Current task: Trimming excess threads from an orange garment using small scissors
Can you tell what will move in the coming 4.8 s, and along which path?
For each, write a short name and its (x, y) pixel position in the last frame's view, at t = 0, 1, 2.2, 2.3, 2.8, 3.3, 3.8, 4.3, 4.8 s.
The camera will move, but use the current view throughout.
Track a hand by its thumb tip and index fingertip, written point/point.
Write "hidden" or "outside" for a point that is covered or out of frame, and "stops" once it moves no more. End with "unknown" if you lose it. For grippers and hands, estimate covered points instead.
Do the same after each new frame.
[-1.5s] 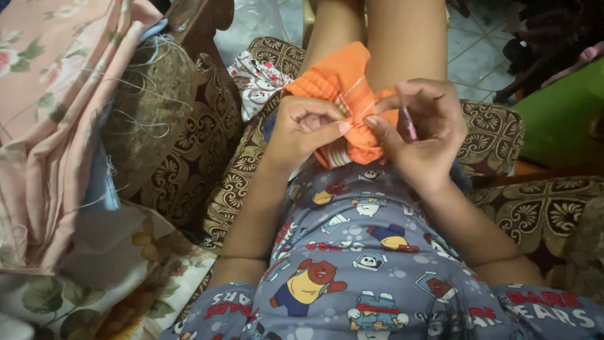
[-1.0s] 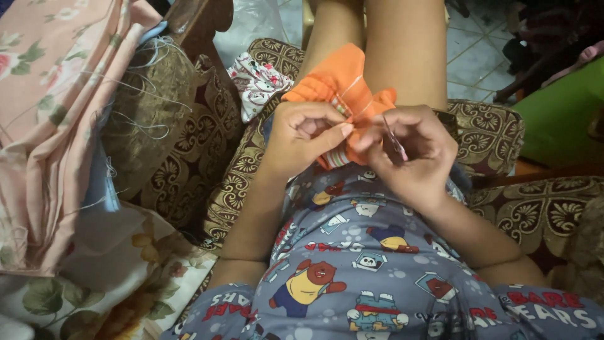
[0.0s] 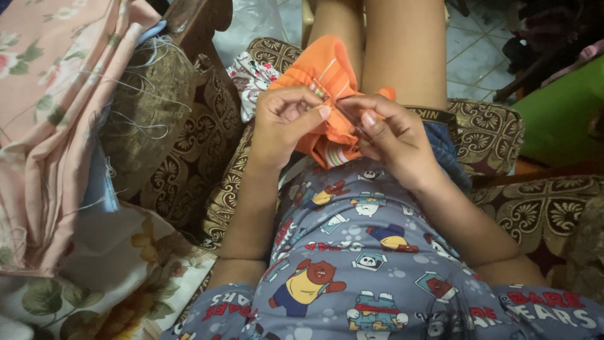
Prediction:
small pink-handled thread scissors: (351, 120) (352, 120) (352, 117) (353, 117) (357, 118) (355, 118) (382, 120) (378, 126) (368, 131)
left hand: (331, 108)/(326, 113) (337, 114)/(332, 119) (335, 111)/(330, 116) (336, 112)/(331, 115) (342, 116)/(336, 119) (338, 118)/(331, 122) (352, 136)/(346, 138) (361, 122)/(348, 132) (351, 119)/(344, 128)
right hand: (366, 114)/(344, 102) (358, 112)/(345, 101) (361, 111)/(347, 104) (362, 111)/(348, 104) (364, 110)/(351, 106) (365, 110)/(356, 106) (351, 123)/(367, 116) (353, 114)/(364, 122) (361, 117)/(361, 117)

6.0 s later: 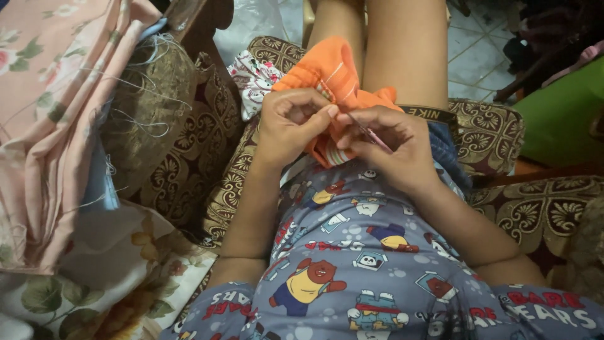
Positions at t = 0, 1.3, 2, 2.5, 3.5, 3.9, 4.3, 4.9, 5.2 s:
orange garment: (334, 87) (334, 84) (337, 84) (336, 85) (335, 82) (337, 82) (336, 82) (346, 91) (343, 90)
small pink-handled thread scissors: (370, 135) (351, 115) (354, 112) (352, 113) (352, 112) (350, 113) (350, 111) (396, 109) (389, 116)
left hand: (337, 109)/(336, 116) (329, 104)/(331, 117) (339, 107)/(342, 118) (339, 109)/(342, 120) (335, 104)/(334, 115) (340, 107)/(340, 117) (340, 109)/(340, 120) (355, 132)/(349, 144) (365, 126)/(343, 134)
right hand: (347, 142)/(341, 118) (366, 116)/(348, 106) (364, 112)/(352, 104) (357, 112)/(351, 103) (358, 113)/(347, 105) (356, 112)/(349, 107) (356, 107)/(350, 105) (354, 120)/(375, 105) (355, 121)/(365, 117)

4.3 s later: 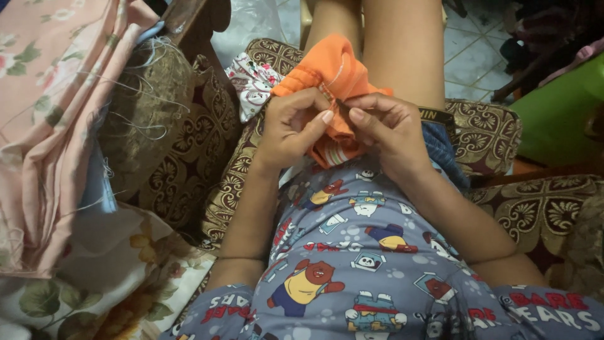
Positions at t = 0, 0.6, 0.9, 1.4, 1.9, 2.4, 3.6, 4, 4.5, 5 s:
orange garment: (332, 85) (343, 94) (339, 93) (339, 87) (339, 87) (339, 86) (334, 82) stops
small pink-handled thread scissors: (347, 113) (392, 112) (386, 119) (375, 125) (372, 118) (375, 116) (388, 118) (383, 113) (386, 106) (392, 107)
left hand: (337, 112)/(337, 122) (351, 135)/(346, 146) (361, 129)/(340, 137) (349, 117)/(341, 120) (353, 116)/(352, 122) (354, 116)/(354, 127) (355, 100)/(358, 109) (353, 97)/(360, 107) (356, 100)/(357, 110) (354, 107)/(355, 113)
right hand: (353, 110)/(347, 107) (350, 122)/(372, 108) (352, 123)/(362, 119) (351, 121)/(358, 121) (354, 112)/(368, 111) (356, 106)/(366, 112) (350, 115)/(364, 96) (355, 108)/(364, 92) (361, 102)/(369, 87) (363, 102)/(372, 95)

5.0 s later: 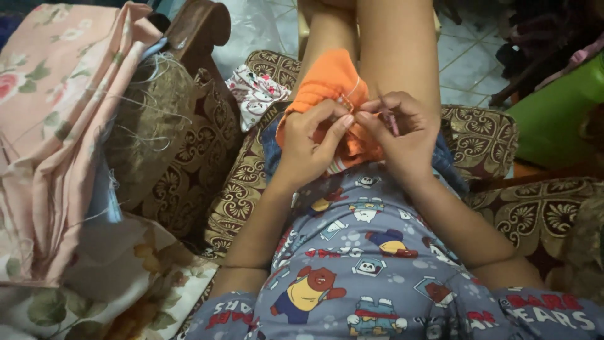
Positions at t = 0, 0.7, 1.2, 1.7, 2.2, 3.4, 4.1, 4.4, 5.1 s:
small pink-handled thread scissors: (390, 116) (364, 116) (365, 113) (365, 113) (365, 115) (347, 117) stops
left hand: (352, 117)/(354, 123) (341, 113)/(343, 122) (345, 117)/(345, 125) (343, 118)/(344, 127) (342, 115)/(344, 123) (332, 106)/(333, 118) (325, 102)/(328, 115) (330, 106)/(331, 117) (339, 115)/(340, 125)
right hand: (361, 112)/(370, 104) (374, 115)/(350, 120) (378, 110)/(354, 122) (376, 109)/(349, 119) (376, 111)/(350, 118) (359, 116)/(341, 108) (367, 116)/(345, 106) (363, 117)/(346, 107) (360, 121)/(353, 114)

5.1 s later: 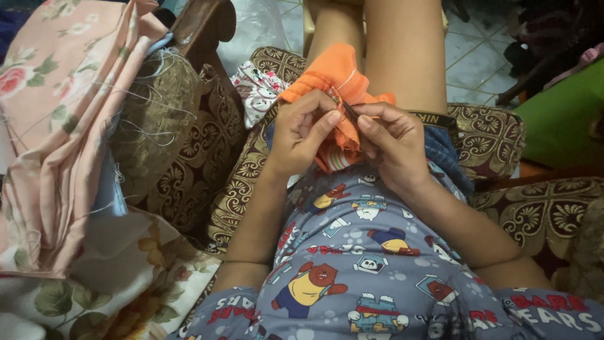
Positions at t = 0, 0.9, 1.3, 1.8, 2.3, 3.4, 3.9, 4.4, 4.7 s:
small pink-handled thread scissors: (352, 115) (366, 116) (386, 120) (386, 128) (398, 110) (352, 114) stops
left hand: (340, 111)/(341, 121) (337, 116)/(334, 124) (351, 125)/(334, 133) (346, 116)/(335, 114) (350, 122)/(351, 127) (331, 101)/(336, 111) (327, 97)/(333, 109) (334, 99)/(339, 110) (338, 102)/(343, 112)
right hand: (361, 118)/(354, 111) (361, 123)/(361, 101) (353, 122)/(365, 115) (359, 118)/(363, 117) (370, 105)/(374, 106) (365, 118)/(346, 110) (357, 117)/(344, 113) (359, 113)/(348, 117) (358, 114)/(351, 122)

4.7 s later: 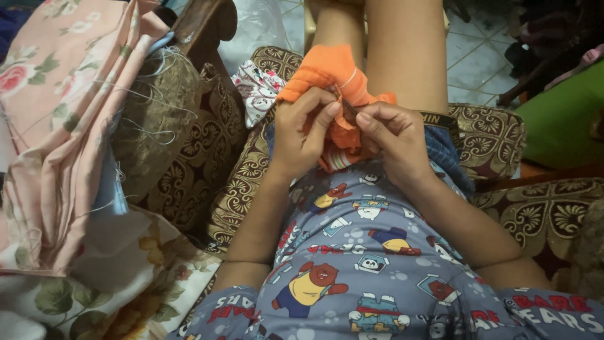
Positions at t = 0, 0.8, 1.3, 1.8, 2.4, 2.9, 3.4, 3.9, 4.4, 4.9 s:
left hand: (339, 102)/(344, 112) (334, 98)/(341, 109) (338, 101)/(343, 111) (340, 103)/(346, 113) (341, 105)/(346, 114) (337, 102)/(342, 112) (337, 105)/(342, 115) (334, 108)/(338, 119) (329, 104)/(333, 116) (329, 102)/(334, 113)

